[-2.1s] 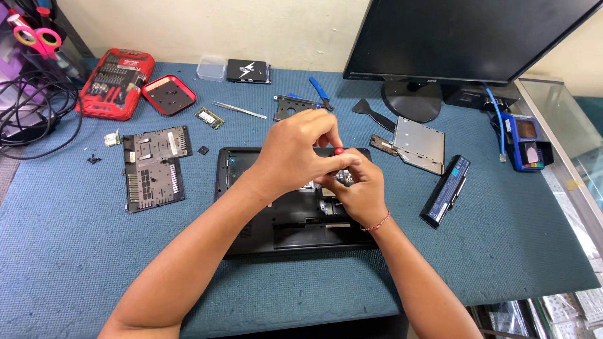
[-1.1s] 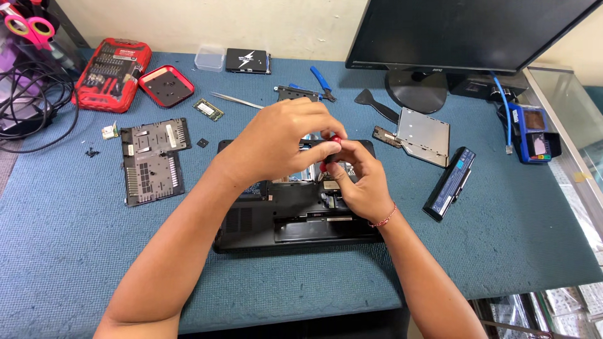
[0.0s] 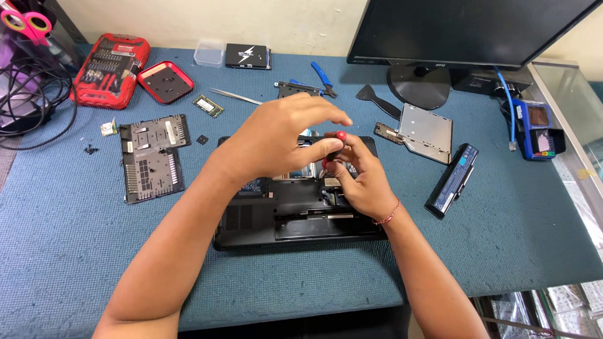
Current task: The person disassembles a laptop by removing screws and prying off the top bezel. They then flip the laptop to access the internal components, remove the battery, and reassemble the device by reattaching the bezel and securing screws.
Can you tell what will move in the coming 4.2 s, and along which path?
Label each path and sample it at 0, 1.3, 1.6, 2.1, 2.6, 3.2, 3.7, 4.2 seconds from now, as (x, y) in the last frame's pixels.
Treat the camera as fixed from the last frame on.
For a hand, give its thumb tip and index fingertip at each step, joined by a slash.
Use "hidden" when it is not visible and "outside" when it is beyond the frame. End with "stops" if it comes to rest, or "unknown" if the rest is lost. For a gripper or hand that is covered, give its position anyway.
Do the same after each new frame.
red and black screwdriver: (334, 152) (326, 152) (325, 158) (327, 147) (325, 154) (325, 162) (383, 125) (393, 125)
left hand: (341, 143)/(346, 124) (336, 149)/(331, 136) (345, 158)/(327, 140) (332, 143)/(332, 130) (338, 146)/(321, 139) (347, 137)/(311, 141) (310, 157)/(310, 152) (320, 145)/(317, 142)
right hand: (327, 163)/(328, 136) (326, 163)/(318, 146) (314, 171)/(315, 162) (324, 162)/(316, 145) (314, 172)/(319, 158) (320, 167)/(326, 159) (370, 137)/(375, 118) (383, 132)/(391, 119)

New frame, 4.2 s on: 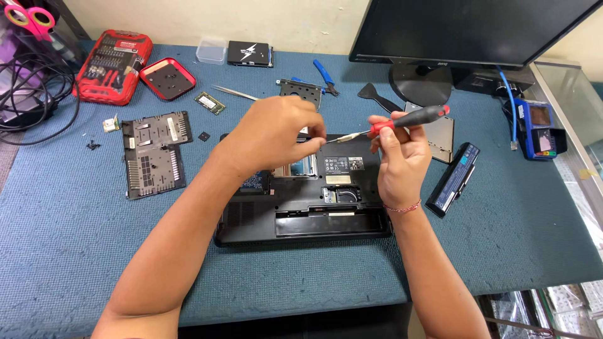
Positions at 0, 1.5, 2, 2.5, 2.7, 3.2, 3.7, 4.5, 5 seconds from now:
black laptop: (301, 189) (300, 137) (304, 119) (304, 128) (308, 134) (292, 130) (290, 136) (292, 219) (293, 215)
red and black screwdriver: (396, 122) (425, 117) (430, 119) (465, 109) (478, 98) (314, 26) (313, 17) (322, 27) (312, 31)
left hand: (323, 141)/(320, 139) (202, 110)/(181, 73) (219, 123)/(180, 73) (150, 92)/(181, 79) (172, 85)/(187, 97) (198, 92)/(180, 106) (184, 111)/(182, 89) (209, 316)/(230, 284) (214, 324)/(228, 292)
right hand: (385, 129)/(394, 116) (385, 127)/(408, 128) (387, 129)/(416, 130) (442, 111)/(447, 119) (436, 88)/(453, 110) (324, 63)/(331, 60) (318, 56)/(328, 50) (327, 71)/(337, 66) (320, 58)/(332, 59)

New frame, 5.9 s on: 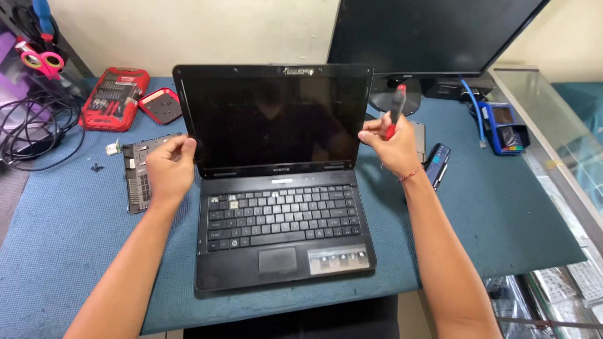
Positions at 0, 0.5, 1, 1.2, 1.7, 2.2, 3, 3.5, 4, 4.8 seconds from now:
black laptop: (281, 179) (275, 154) (275, 154) (275, 154) (275, 154) (273, 157) (272, 157) (272, 159) (273, 165) (275, 174)
red and black screwdriver: (395, 113) (381, 104) (347, 140) (342, 145) (353, 124) (259, 60) (260, 55) (262, 52) (257, 57) (258, 83)
black keyboard bezel strip: (281, 181) (273, 157) (269, 162) stops
left hand: (191, 137)/(193, 137) (191, 126)/(185, 114) (241, 167)/(239, 158) (238, 164)/(237, 163) (231, 148)/(216, 135) (294, 225)/(295, 197) (286, 261)/(307, 211) (293, 259)/(318, 276) (306, 291)/(309, 292) (311, 300)/(323, 295)
right hand: (361, 133)/(384, 124) (349, 126)/(372, 123) (343, 165)/(344, 148) (343, 166)/(347, 154) (335, 135)/(352, 139) (263, 84)/(274, 68) (263, 74)/(272, 72) (270, 68)/(276, 69) (265, 68)/(276, 72) (263, 93)/(275, 96)

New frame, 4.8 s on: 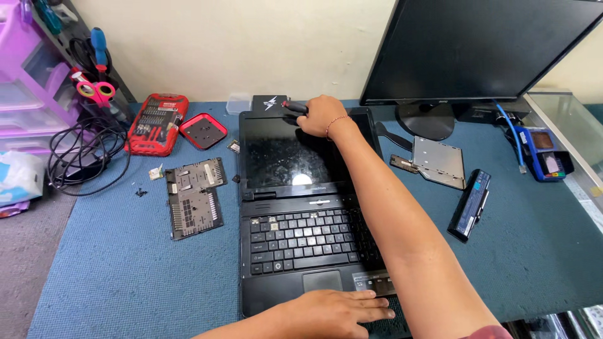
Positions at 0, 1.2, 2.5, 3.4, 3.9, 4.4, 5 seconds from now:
red and black screwdriver: (298, 108) (341, 117) (383, 186) (393, 184) (411, 172) (409, 174) (404, 173)
black keyboard bezel strip: (318, 202) (318, 202) (328, 195) stops
left hand: (360, 334)/(371, 328) (334, 265)/(342, 261) (313, 206)/(313, 196) (336, 204)/(330, 189) (337, 202)/(330, 184) (337, 203)/(331, 184) (317, 221)/(310, 187)
right hand: (303, 118)/(313, 120) (344, 131)/(348, 126) (376, 198)/(393, 194) (377, 189)/(396, 191) (377, 186)/(392, 167) (374, 182)/(384, 166) (375, 188)/(380, 163)

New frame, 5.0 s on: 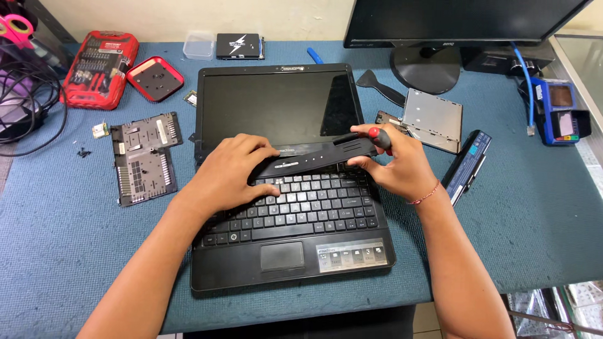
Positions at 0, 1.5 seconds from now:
left hand: (279, 194)/(274, 154) (302, 168)/(298, 146)
right hand: (347, 158)/(353, 127) (353, 155)/(372, 141)

